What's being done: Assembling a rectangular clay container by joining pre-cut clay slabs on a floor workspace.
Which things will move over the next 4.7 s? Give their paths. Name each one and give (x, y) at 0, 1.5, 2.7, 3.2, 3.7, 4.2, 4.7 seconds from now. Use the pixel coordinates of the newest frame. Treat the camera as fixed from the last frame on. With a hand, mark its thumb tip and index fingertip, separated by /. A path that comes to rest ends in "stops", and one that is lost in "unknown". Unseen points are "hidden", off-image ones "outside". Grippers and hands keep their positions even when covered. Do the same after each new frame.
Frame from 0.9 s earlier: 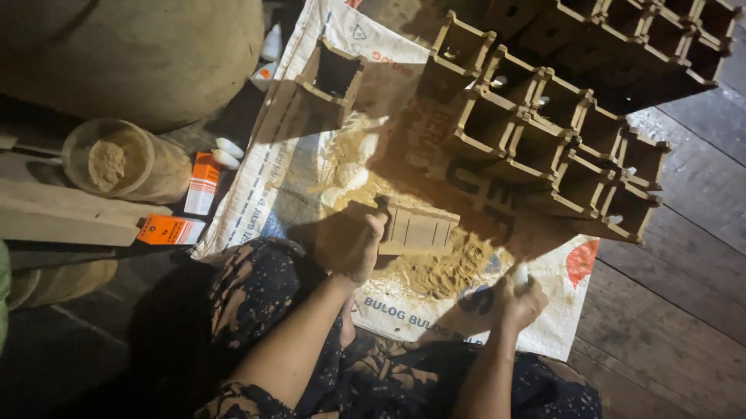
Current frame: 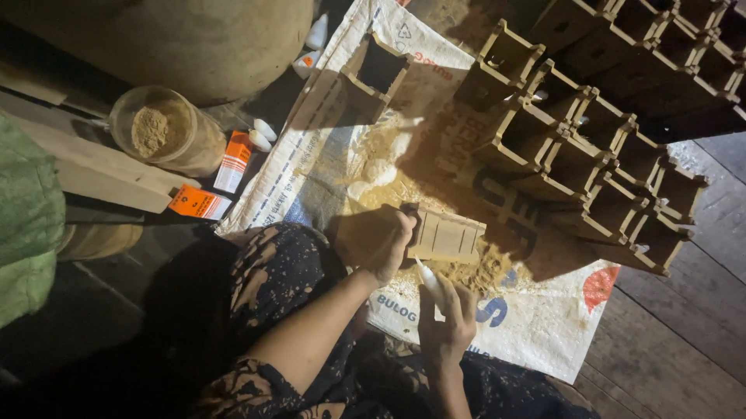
small white glue bottle: (431, 283) (422, 289) (440, 289) (446, 289) (455, 291) (461, 292) (469, 293)
left hand: (405, 214)/(416, 230) (406, 214)/(415, 229) (402, 213)/(415, 213) (407, 213)/(415, 241) (406, 213)/(415, 241) (406, 213)/(406, 240) (404, 213)/(416, 217)
right hand: (424, 286)/(437, 276) (420, 285)/(427, 279) (438, 286)/(443, 280) (447, 287)/(451, 281) (454, 287)/(459, 282) (459, 286)/(466, 282) (463, 284)/(472, 284)

